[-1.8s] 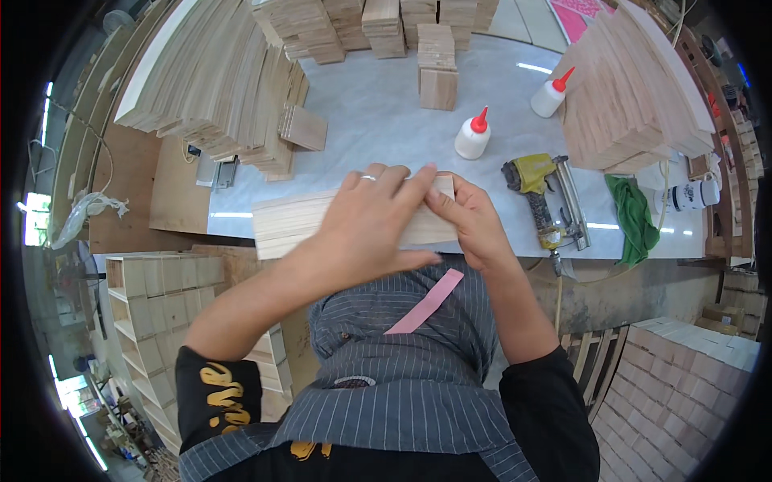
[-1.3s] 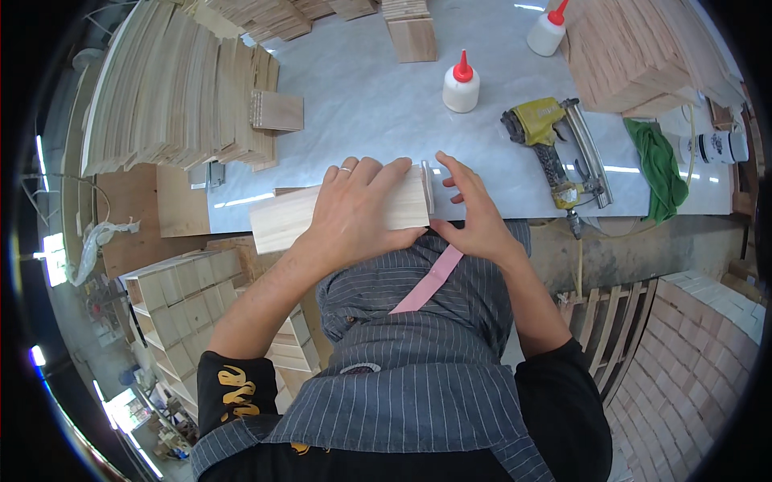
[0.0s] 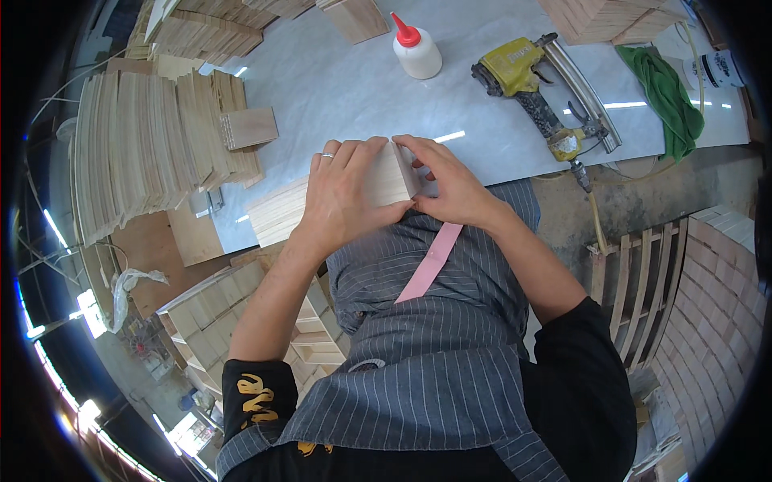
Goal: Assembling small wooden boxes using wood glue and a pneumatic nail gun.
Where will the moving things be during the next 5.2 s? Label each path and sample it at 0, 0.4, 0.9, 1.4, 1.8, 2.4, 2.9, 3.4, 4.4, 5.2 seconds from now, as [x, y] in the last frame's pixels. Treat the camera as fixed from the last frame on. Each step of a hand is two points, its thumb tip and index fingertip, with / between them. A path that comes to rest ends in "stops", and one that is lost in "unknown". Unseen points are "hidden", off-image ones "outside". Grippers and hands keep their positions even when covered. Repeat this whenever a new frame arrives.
rectangular wooden box frame: [332, 196] [336, 194] [338, 194] [335, 194] [339, 195] [329, 195] [339, 184] stops
yellow pneumatic nail gun: [543, 94] [543, 94] [543, 94] [543, 94] [543, 94] [551, 81] [490, 121] [460, 123] [463, 114] [480, 166]
left hand: [396, 204]/[384, 142] [393, 205]/[385, 143] [393, 205]/[382, 143] [391, 206]/[380, 144] [394, 205]/[385, 143] [412, 189]/[396, 133] [423, 187]/[405, 134] [424, 185]/[406, 133] [426, 185]/[407, 131] [431, 186]/[409, 130]
right hand: [415, 200]/[397, 136] [414, 199]/[397, 137] [414, 199]/[397, 139] [412, 199]/[395, 140] [415, 199]/[399, 140] [539, 101]/[551, 60] [489, 147]/[501, 112] [469, 155]/[477, 109] [478, 144]/[480, 104] [497, 201]/[505, 166]

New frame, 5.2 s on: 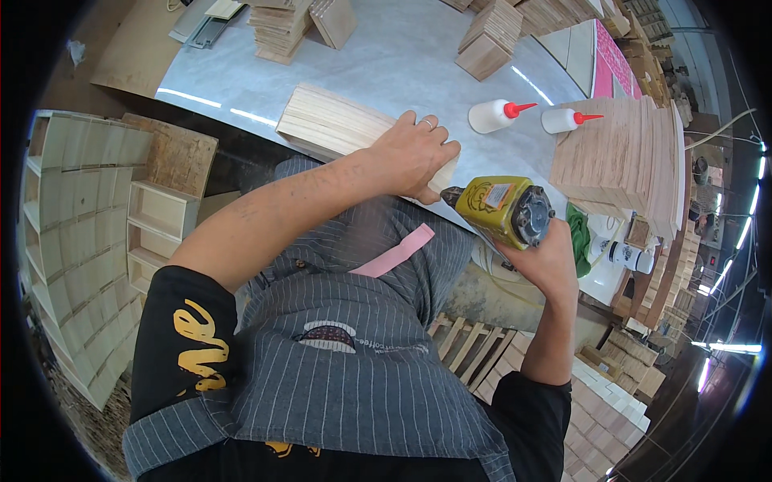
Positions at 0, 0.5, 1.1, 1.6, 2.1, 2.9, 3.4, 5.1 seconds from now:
rectangular wooden box frame: [357, 134] [389, 145] [388, 152] [376, 152] [374, 153] [381, 160] [382, 162] [366, 165]
yellow pneumatic nail gun: [501, 213] [527, 215] [497, 198] [465, 170] [452, 161] [427, 126] hidden [418, 149]
left hand: [426, 196]/[450, 152] [377, 159]/[408, 70] [341, 173]/[355, 99] [344, 172]/[358, 109] [343, 171]/[358, 109] [349, 174]/[363, 112] [350, 183]/[365, 111] [358, 140]/[331, 150]
right hand: [494, 239]/[510, 223] [515, 238]/[528, 217] [484, 231]/[499, 195] [455, 208]/[472, 170] [446, 198]/[462, 163] [431, 164]/[440, 132] unknown

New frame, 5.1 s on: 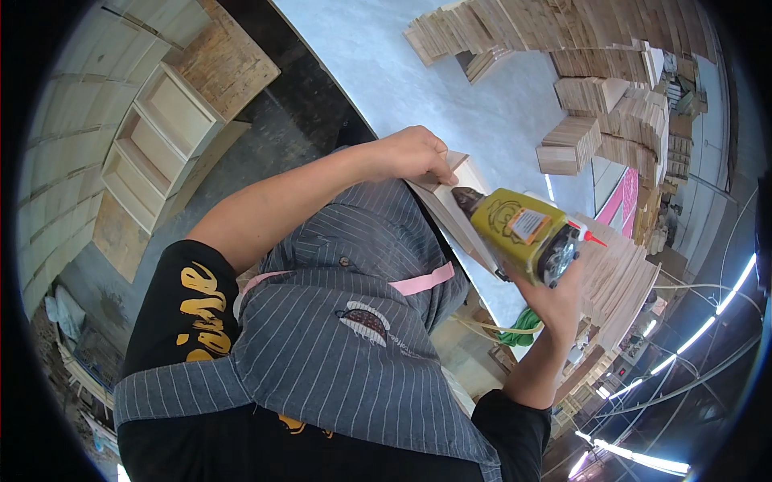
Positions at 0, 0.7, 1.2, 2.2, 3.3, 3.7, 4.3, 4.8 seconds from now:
rectangular wooden box frame: [454, 210] [447, 205] [450, 209] [455, 210] [458, 195] [460, 194] [468, 200] [462, 197]
yellow pneumatic nail gun: [516, 235] [503, 230] [504, 234] [499, 235] [530, 270] [542, 277] stops
white glue bottle with red nozzle: [572, 224] [572, 224] [572, 224] [572, 224] [572, 224] [602, 253] [677, 329] [575, 256]
left hand: [456, 183]/[431, 177] [429, 198]/[425, 187] [433, 211]/[428, 185] [441, 207]/[428, 184] [426, 147]/[423, 124] [397, 203]/[427, 111] [401, 197]/[445, 125] [404, 200]/[448, 130]
right hand: [509, 261]/[526, 236] [497, 257]/[512, 239] [493, 252]/[509, 237] [495, 248]/[508, 233] [502, 273]/[537, 263] [516, 204]/[547, 209] [543, 262]/[566, 262] [488, 230]/[530, 225]

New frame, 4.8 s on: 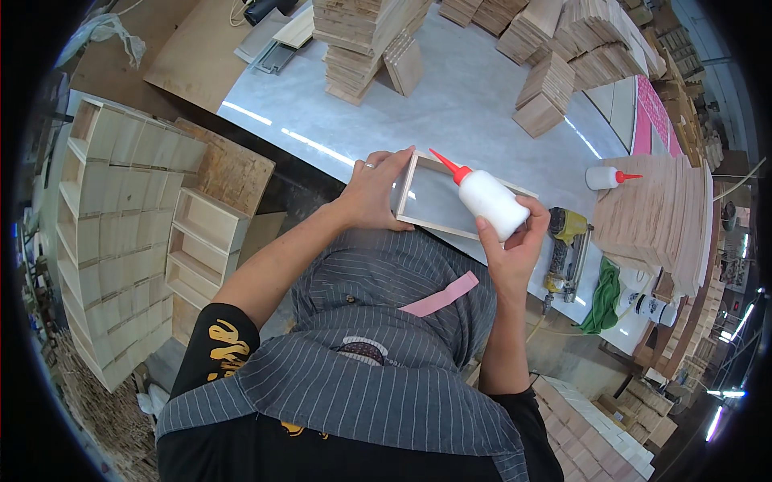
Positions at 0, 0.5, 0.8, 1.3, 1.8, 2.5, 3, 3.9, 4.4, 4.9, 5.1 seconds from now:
white glue bottle with red nozzle: [489, 201] [479, 198] [486, 199] [531, 221] [572, 246] [591, 258] [506, 215] [480, 236] [477, 264] [503, 276] [524, 285]
right hand: [478, 222]/[521, 196] [465, 218]/[499, 195] [467, 218]/[499, 197] [495, 230]/[526, 216] [528, 246]/[556, 238] [558, 256]/[580, 254] [484, 218]/[514, 197] [470, 237]/[497, 215] [463, 263]/[489, 240] [476, 273]/[501, 253] [491, 279]/[516, 262]

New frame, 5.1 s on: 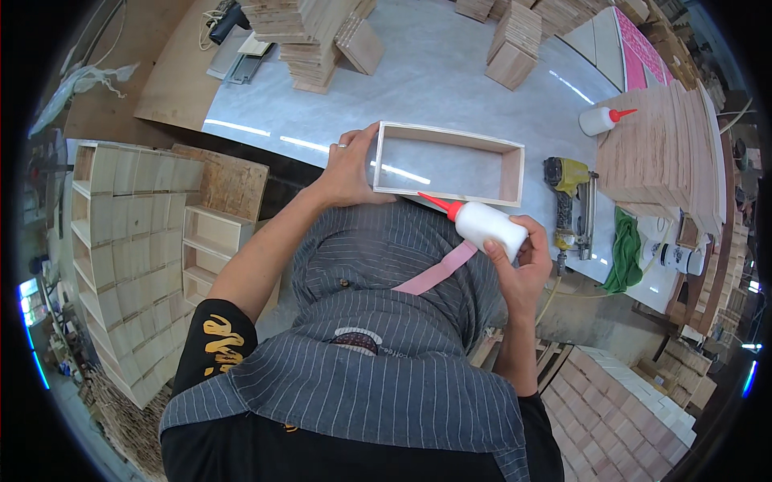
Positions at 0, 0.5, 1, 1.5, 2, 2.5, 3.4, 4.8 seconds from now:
rectangular wooden box frame: [449, 164] [446, 164] [444, 165] [443, 165] [443, 166] [442, 165] [417, 164] [451, 174]
white glue bottle with red nozzle: [487, 228] [531, 243] [557, 253] [569, 209] [565, 208] [562, 234] [553, 213] [535, 121]
thin pinkish plywood panel: [713, 151] [713, 151] [713, 151] [713, 151] [713, 151] [713, 151] [713, 151] [724, 139]
left hand: [386, 200]/[377, 122] [381, 200]/[371, 122] [380, 200]/[370, 122] [378, 201]/[366, 124] [377, 202]/[365, 123] [374, 202]/[362, 124] [337, 188]/[344, 112] [309, 156]/[309, 99]
right hand: [486, 241]/[512, 219] [528, 255]/[553, 238] [557, 262]/[579, 250] [567, 219]/[589, 209] [563, 215]/[583, 206] [559, 243]/[581, 233] [575, 222]/[551, 197] [723, 185]/[745, 187]

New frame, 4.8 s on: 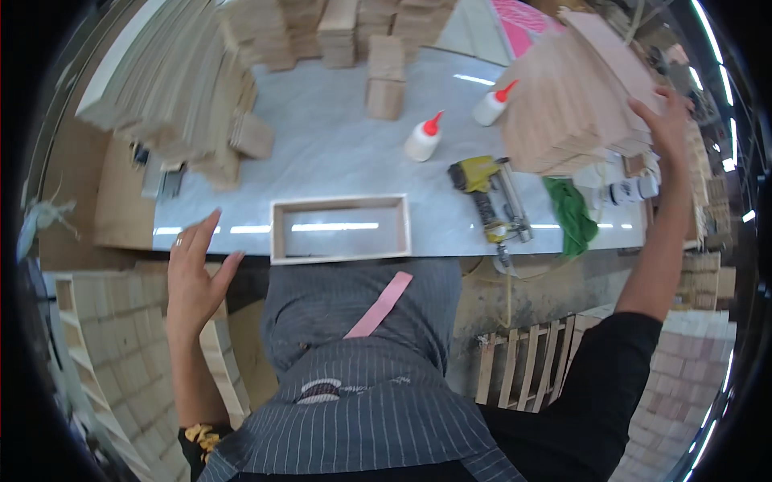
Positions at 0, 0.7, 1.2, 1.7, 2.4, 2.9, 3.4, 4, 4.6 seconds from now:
rectangular wooden box frame: [340, 229] [340, 229] [340, 229] [404, 227] [404, 236] [402, 230] [398, 220] stops
thin pinkish plywood panel: [613, 58] [512, 75] [311, 235] [335, 233] [342, 231] stops
left hand: [233, 257]/[217, 212] [328, 269]/[325, 212] [341, 273]/[351, 210] [358, 276]/[377, 217] [358, 269]/[378, 214] stops
right hand: [632, 101]/[658, 88] [556, 153]/[587, 114] [394, 266]/[413, 218] [387, 275]/[406, 226] [387, 268]/[404, 226] stops

